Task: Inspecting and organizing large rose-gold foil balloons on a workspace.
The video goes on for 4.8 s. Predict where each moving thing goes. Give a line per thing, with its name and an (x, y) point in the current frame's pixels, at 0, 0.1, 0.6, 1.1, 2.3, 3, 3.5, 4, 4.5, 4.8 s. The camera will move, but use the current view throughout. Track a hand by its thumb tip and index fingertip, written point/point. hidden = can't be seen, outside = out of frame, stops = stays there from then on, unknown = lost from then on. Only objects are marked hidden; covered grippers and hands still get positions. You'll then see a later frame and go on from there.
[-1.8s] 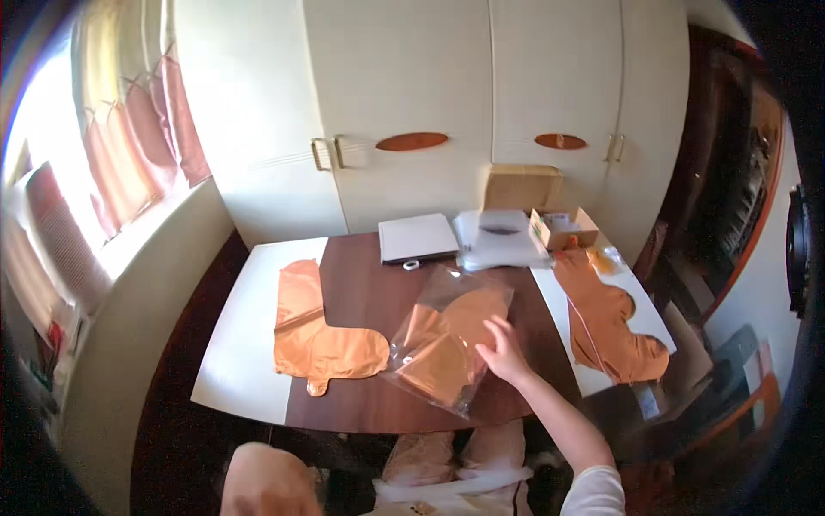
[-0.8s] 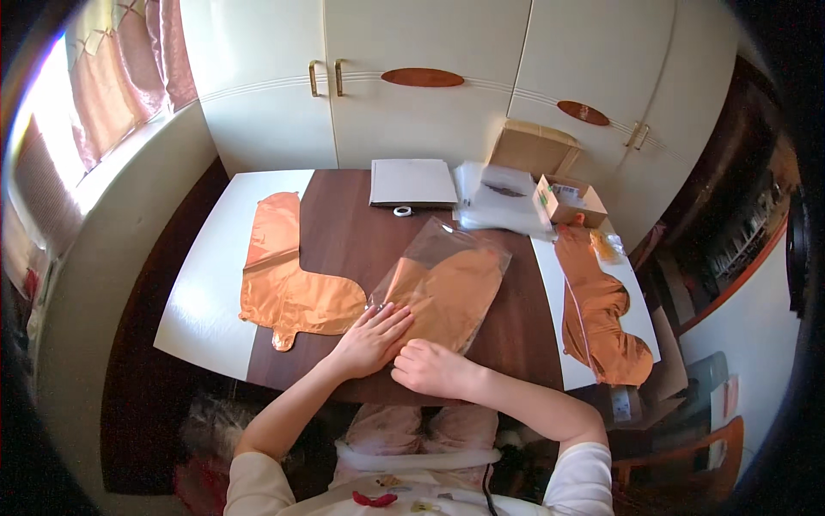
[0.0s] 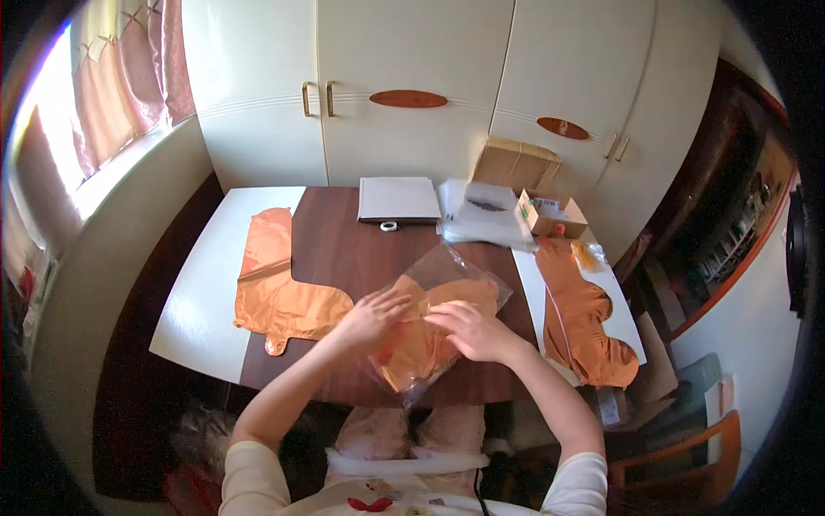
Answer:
left hand: (401, 328)/(408, 303) (416, 333)/(423, 305) (416, 341)/(423, 313) (417, 345)/(425, 316) (436, 379)/(417, 370) (411, 383)/(409, 370) (409, 399)/(402, 362) (396, 375)/(392, 348) (369, 361)/(366, 357) (366, 360)/(363, 356)
right hand: (449, 339)/(432, 320) (437, 337)/(430, 327) (497, 360)/(479, 348) (500, 323)/(497, 320) (470, 366)/(472, 350) (448, 364)/(445, 348) (450, 348)/(449, 346) (448, 336)/(445, 333) (446, 370)/(446, 369) (435, 358)/(436, 357)

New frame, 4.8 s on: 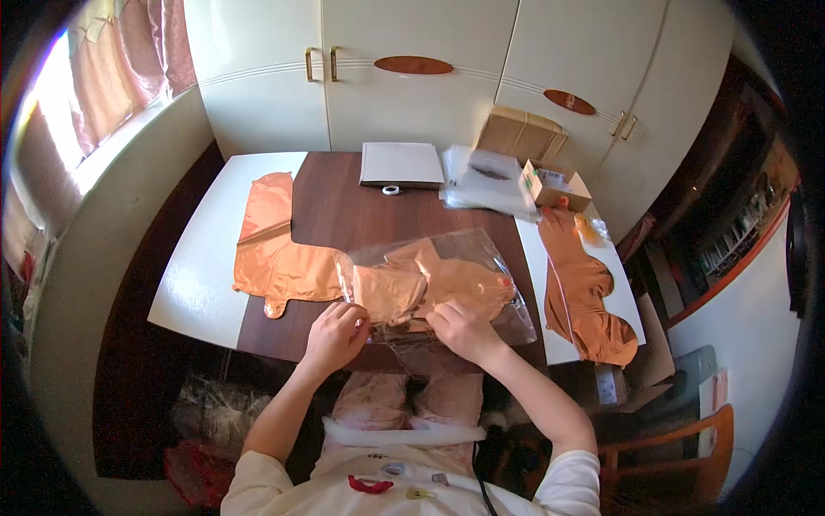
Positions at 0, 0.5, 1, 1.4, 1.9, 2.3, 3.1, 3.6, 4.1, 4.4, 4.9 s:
clear plastic bag of foil balloons: (434, 290) (429, 285) (431, 285) (429, 286) (431, 280) (441, 286) (425, 286) (410, 285) (399, 277) (422, 292) (423, 301)
rose-gold letter balloon with long legs: hidden hidden hidden hidden hidden (466, 291) (444, 320) (465, 419) (608, 349) (654, 249) (577, 269)
left hand: (366, 323)/(364, 319) (359, 311)/(356, 307) (441, 327)/(438, 295) (441, 330)/(442, 310) (442, 328)/(448, 308) (460, 317)/(471, 284) (457, 263)/(452, 256) (452, 271)/(454, 257) (452, 270)/(452, 258) (447, 276)/(448, 265) (420, 342)/(423, 328)
right hand: (437, 323)/(438, 322) (437, 300)/(439, 301) (432, 278)/(431, 276) (431, 288)/(431, 281) (462, 340)/(460, 336) (502, 223)/(491, 218) (491, 227)/(488, 223) (567, 193)/(557, 180) (716, 117)/(707, 104) (768, 162)/(762, 140) (609, 247)/(608, 236)

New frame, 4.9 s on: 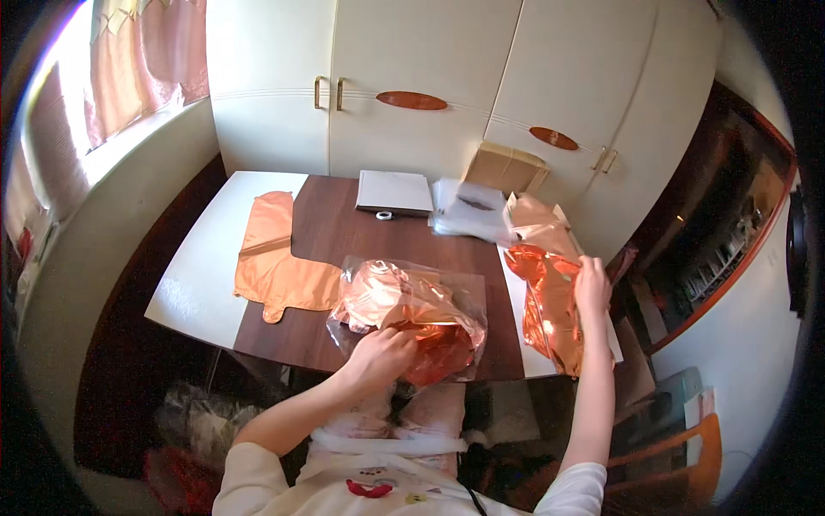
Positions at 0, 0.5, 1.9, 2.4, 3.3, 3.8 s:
clear plastic bag of foil balloons: (410, 319) (411, 320) (269, 291) (267, 318) (269, 307) (267, 310)
rose-gold letter balloon with long legs: (548, 284) (509, 263) (496, 261) (489, 296) stops
left hand: (406, 353)/(410, 340) (379, 337)/(378, 304) (250, 193)/(251, 190) (204, 321)/(200, 320) (257, 320)/(250, 317) (262, 323)/(261, 328)
right hand: (584, 270)/(583, 260) (513, 324)/(507, 316) (567, 280)/(565, 280) (497, 297)/(501, 277) (339, 327)/(341, 300) (336, 327)/(340, 297)

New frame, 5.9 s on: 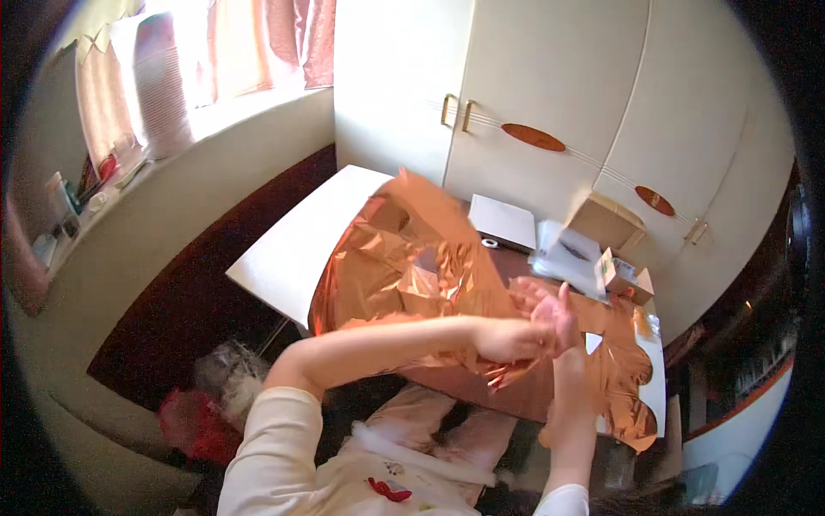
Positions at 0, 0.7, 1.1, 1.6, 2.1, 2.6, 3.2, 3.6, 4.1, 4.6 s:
rose-gold balloon with triangular cutout: (412, 264) (468, 314) (470, 320) (486, 320) (511, 331) (507, 342) (505, 337) (503, 317) (496, 303) (433, 260)
left hand: (540, 346)/(551, 345) (424, 318)/(415, 281) (406, 320)/(396, 322) (459, 323)/(460, 325) (556, 351)/(551, 349) (508, 321)/(503, 302) (492, 323)/(483, 316) (498, 297)/(498, 286) (475, 277)/(472, 259) (316, 258)/(367, 226)
right hand: (566, 282)/(520, 278) (551, 338)/(554, 320) (548, 342)/(562, 327) (498, 358)/(507, 332) (548, 351)/(549, 335) (516, 380)/(528, 353) (518, 360)/(532, 337) (524, 313)/(540, 280) (540, 312)/(540, 285) (476, 257)/(477, 239)

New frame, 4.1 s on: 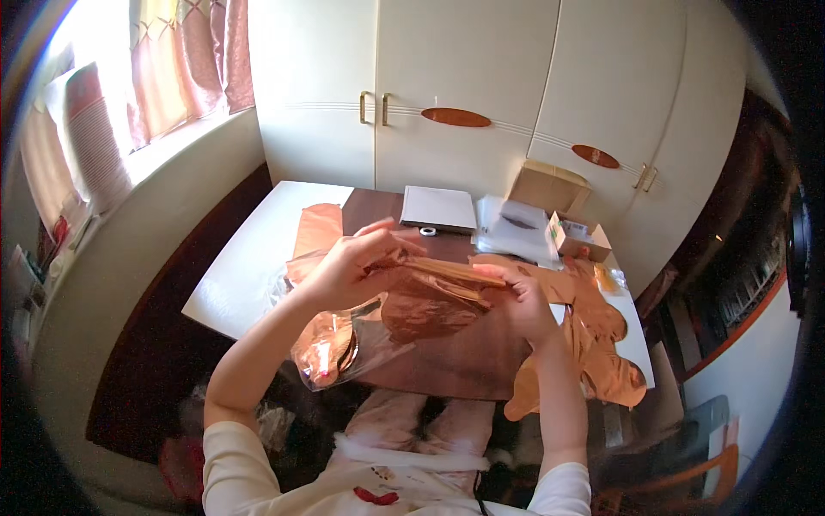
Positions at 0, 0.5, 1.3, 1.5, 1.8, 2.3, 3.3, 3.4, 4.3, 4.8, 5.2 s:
clear plastic bag of foil balloons: (329, 329) (329, 329) (323, 314) (324, 307) (344, 306) (352, 314) (342, 305) (340, 306) (341, 305) (348, 311) (350, 312)
rose-gold balloon with triangular cutout: (432, 294) (341, 267) (216, 347) (224, 355) (251, 339) (326, 271) (319, 394) (323, 395) (353, 367) (225, 391) (233, 297)
L-shaped rose-gold foil balloon: (318, 232) (318, 232) (318, 232) (287, 257) (272, 267) stops
left hand: (400, 272)/(393, 255) (234, 285)/(281, 243) (209, 348)/(212, 343) (222, 354)/(226, 352) (243, 336)/(255, 329) (322, 260)/(324, 262) (307, 396)/(314, 387) (314, 396)/(321, 386) (352, 366)/(364, 362) (210, 390)/(217, 375) (219, 287)/(226, 284)
right hand: (484, 294)/(478, 267) (395, 252)/(396, 233) (332, 325)/(322, 309) (364, 309)/(358, 301) (379, 355)/(369, 337) (384, 340)/(387, 339) (379, 321)/(381, 317) (378, 319)/(380, 315) (387, 336)/(389, 332) (324, 354)/(325, 352) (318, 345)/(320, 317)

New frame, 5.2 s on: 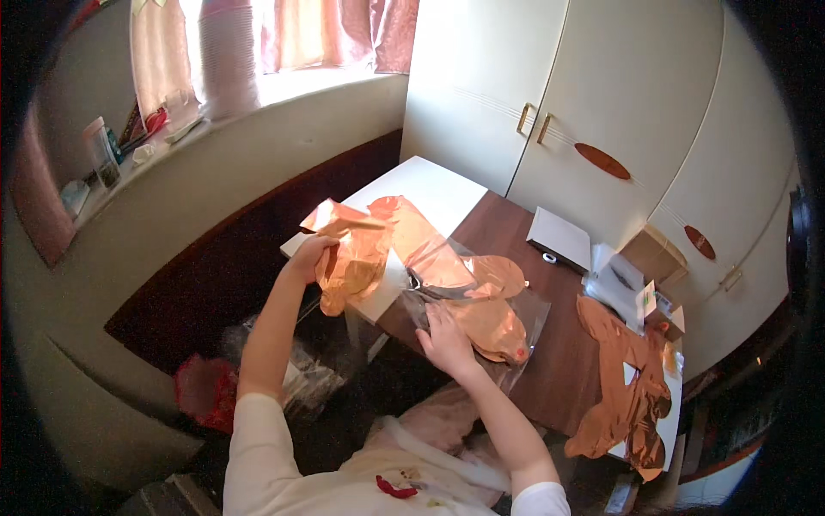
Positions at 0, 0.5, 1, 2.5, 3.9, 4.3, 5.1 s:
clear plastic bag of foil balloons: (470, 310) (472, 310) (466, 313) (453, 315) (464, 312) stops
rose-gold balloon with triangular cutout: (351, 254) (363, 256) (363, 256) (373, 256) (468, 295) stops
left hand: (333, 238)/(341, 238) (412, 327)/(401, 326) (383, 331)/(386, 324) (350, 253)/(346, 246) (476, 321)/(483, 322) (460, 301)/(477, 289) (449, 382)/(467, 382)
right hand: (420, 330)/(432, 304) (447, 328)/(433, 310) (437, 328)/(427, 315) (467, 345)/(467, 331) (477, 335)/(481, 330) (481, 332)/(485, 332) (481, 385)/(492, 348)

